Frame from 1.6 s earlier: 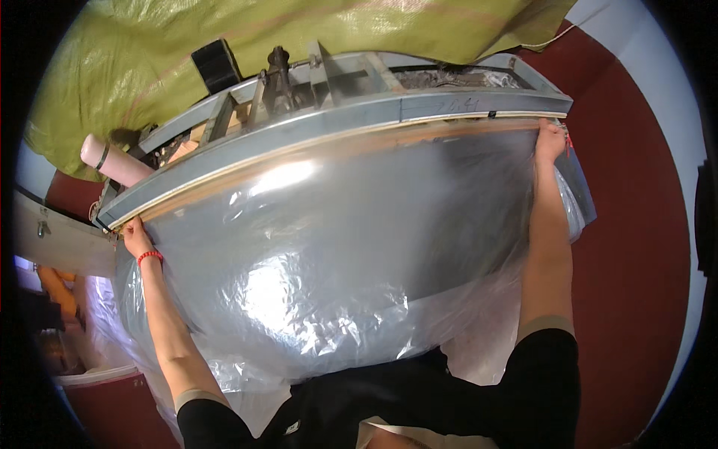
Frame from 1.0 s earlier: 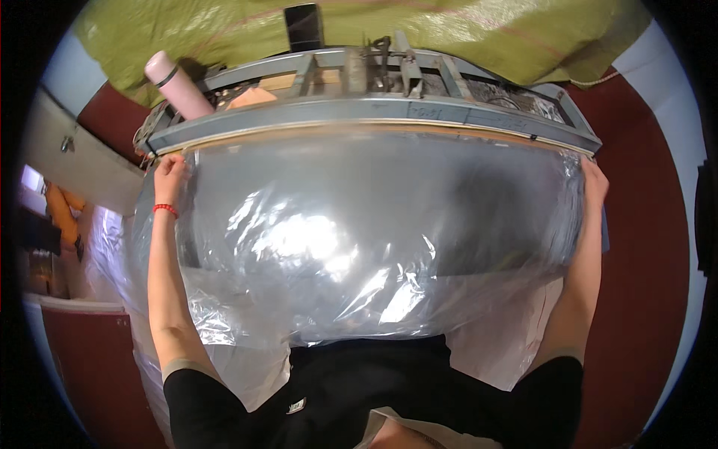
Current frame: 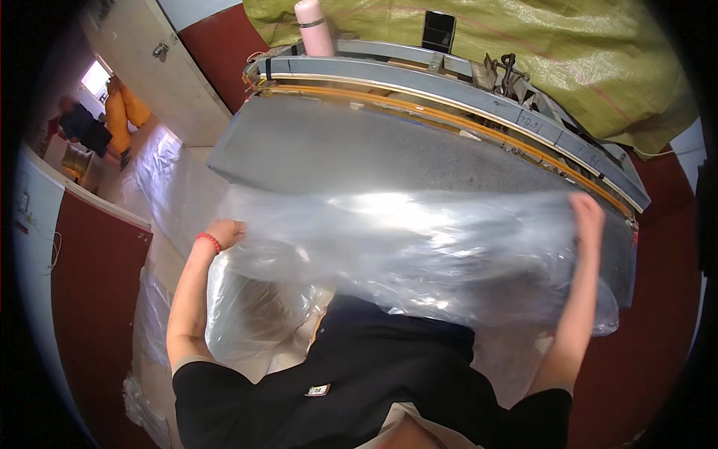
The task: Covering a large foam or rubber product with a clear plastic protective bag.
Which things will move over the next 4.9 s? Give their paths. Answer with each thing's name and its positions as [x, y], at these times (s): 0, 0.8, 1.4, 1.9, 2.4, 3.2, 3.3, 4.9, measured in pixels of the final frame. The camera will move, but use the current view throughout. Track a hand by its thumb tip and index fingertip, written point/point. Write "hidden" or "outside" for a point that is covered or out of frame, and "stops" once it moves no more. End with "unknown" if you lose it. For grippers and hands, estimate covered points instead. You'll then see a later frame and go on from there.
large clear plastic bag: [393, 253] [398, 222] [493, 275] [505, 254] [358, 234] [318, 245] [314, 242] [270, 256]
left hand: [240, 235]/[236, 232] [249, 136]/[236, 118] [505, 193]/[500, 194] [583, 310]/[589, 296] [598, 285]/[595, 286] [410, 207]/[417, 191] [401, 202]/[406, 189] [326, 182]/[326, 169]
right hand: [575, 200]/[574, 199] [631, 279]/[631, 284] [632, 278]/[631, 281] [631, 278]/[629, 282] [630, 279]/[629, 287] [637, 280]/[638, 283] [638, 277]/[638, 280] unknown

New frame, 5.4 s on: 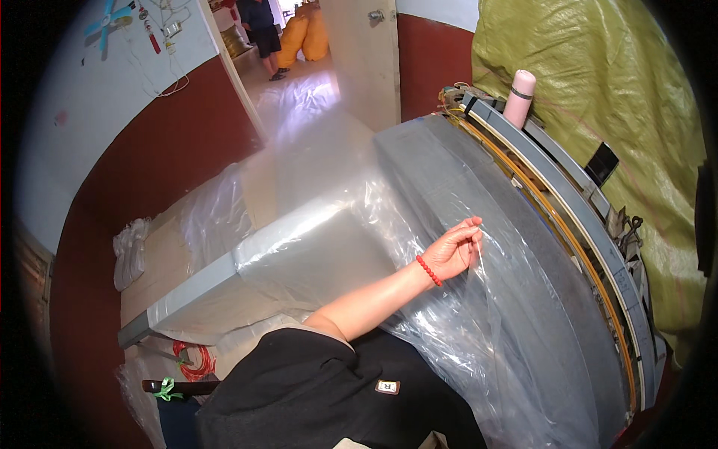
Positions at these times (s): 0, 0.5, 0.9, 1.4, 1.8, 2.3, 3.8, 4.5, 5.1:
large clear plastic bag: [393, 247] [395, 248] [395, 250] [474, 315] [477, 310] [477, 318] [528, 329] [515, 322] [493, 317]
left hand: [475, 228]/[479, 221] [476, 235]/[483, 231] [482, 248]/[486, 240] [501, 218]/[500, 194] [494, 224]/[498, 206] [509, 229]/[512, 218] [480, 155]/[471, 162] [551, 265]/[552, 259] [559, 260]/[567, 254]

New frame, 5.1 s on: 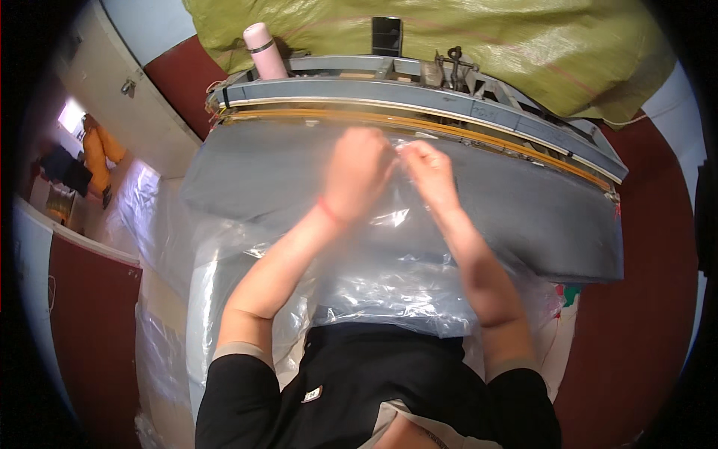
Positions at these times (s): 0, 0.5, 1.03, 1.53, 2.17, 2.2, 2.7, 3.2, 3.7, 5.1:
large clear plastic bag: [376, 258] [357, 244] [352, 210] [356, 246] [381, 245] [387, 244] [426, 215] [422, 215] [367, 217] [369, 245]
left hand: [387, 158]/[388, 147] [347, 295]/[358, 291] [199, 130]/[194, 114] [285, 192]/[283, 165] [309, 153]/[305, 150] [309, 151]/[305, 150] [265, 112]/[267, 118] [254, 117]/[261, 123] [234, 135]/[228, 135] [274, 167]/[271, 168]
right hand: [402, 151]/[398, 152] [581, 186]/[579, 185] [617, 231]/[617, 238] [620, 241]/[621, 249] [643, 257]/[642, 253] [643, 257]/[642, 253] [600, 182]/[598, 187] [609, 190]/[607, 190] [461, 139]/[465, 134] [591, 224]/[592, 227]

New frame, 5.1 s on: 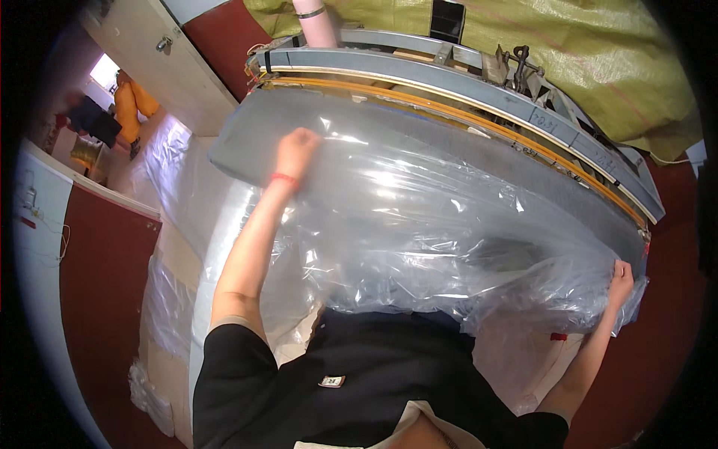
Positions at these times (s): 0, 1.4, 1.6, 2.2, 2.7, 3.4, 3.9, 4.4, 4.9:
large clear plastic bag: [404, 236] [352, 239] [352, 238] [351, 237] [355, 235] [416, 214] [463, 212] [449, 210] [421, 219]
left hand: [316, 138]/[313, 138] [341, 116]/[337, 108] [340, 117]/[335, 110] [340, 117]/[335, 110] [339, 117]/[335, 110] [327, 99]/[327, 103] [320, 81]/[319, 87] [294, 91]/[299, 90] [333, 130]/[329, 127]
right hand: [621, 260]/[621, 263] [621, 255]/[623, 256] [622, 259]/[624, 261] [621, 259]/[623, 262] [625, 260]/[625, 261] [631, 258]/[629, 255] [623, 207]/[621, 211] [624, 208]/[622, 211] [588, 334]/[588, 337]

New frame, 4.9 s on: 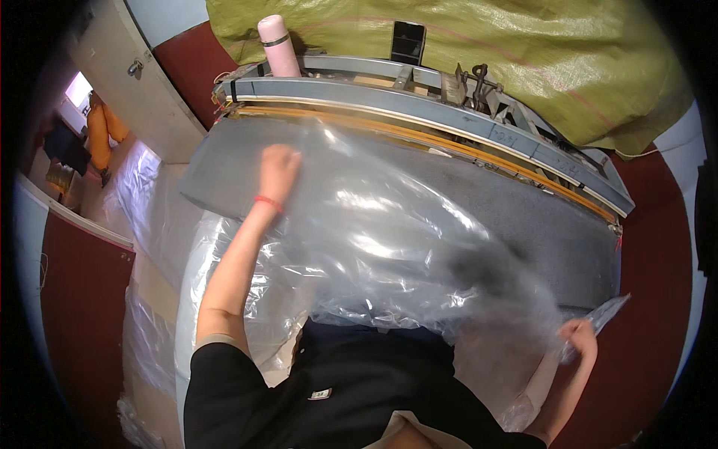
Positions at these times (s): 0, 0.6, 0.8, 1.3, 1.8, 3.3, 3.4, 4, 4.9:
large clear plastic bag: [387, 241] [374, 260] [376, 270] [397, 279] [344, 227] [262, 253] [260, 253] [186, 297] [219, 240]
left hand: [296, 160]/[292, 157] [344, 202]/[352, 183] [366, 220]/[374, 202] [349, 275]/[355, 271] [173, 141]/[159, 129] [149, 280]/[153, 279] [145, 276]/[148, 275] [145, 316]/[133, 266] [159, 363]/[151, 355]
right hand: [567, 329]/[568, 332] [383, 159]/[394, 139] [384, 155]/[382, 155] [510, 156]/[504, 160] [610, 248]/[611, 250] [573, 170]/[576, 164] [565, 166]/[567, 160] [267, 348]/[263, 339] [476, 122]/[470, 107]

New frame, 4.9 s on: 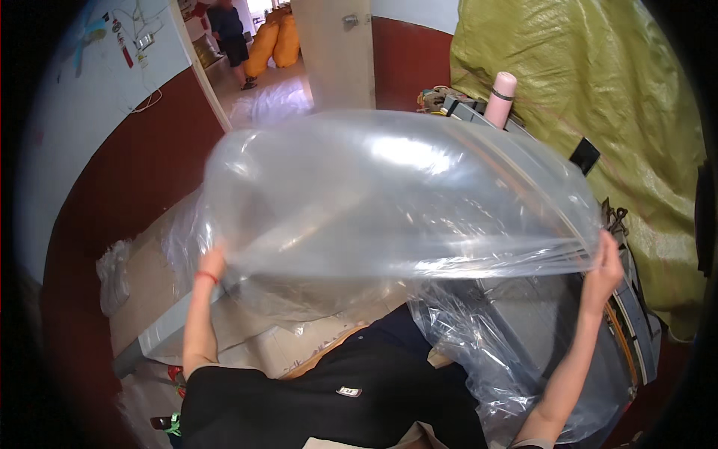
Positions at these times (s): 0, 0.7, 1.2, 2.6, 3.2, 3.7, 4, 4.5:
large clear plastic bag: [398, 208] [522, 323] [549, 349] [531, 348] [473, 283] [464, 292] [463, 299] [477, 316]
left hand: [212, 256]/[210, 245] [566, 274]/[585, 249] [602, 324]/[599, 318] [445, 262]/[446, 264] [377, 179]/[383, 155] [452, 228]/[467, 202] [439, 237]/[447, 215] [452, 202]/[455, 195]
right hand: [606, 240]/[607, 229] [565, 357]/[575, 342] [553, 404]/[572, 386] [615, 398]/[615, 400] [618, 404]/[616, 408] stops

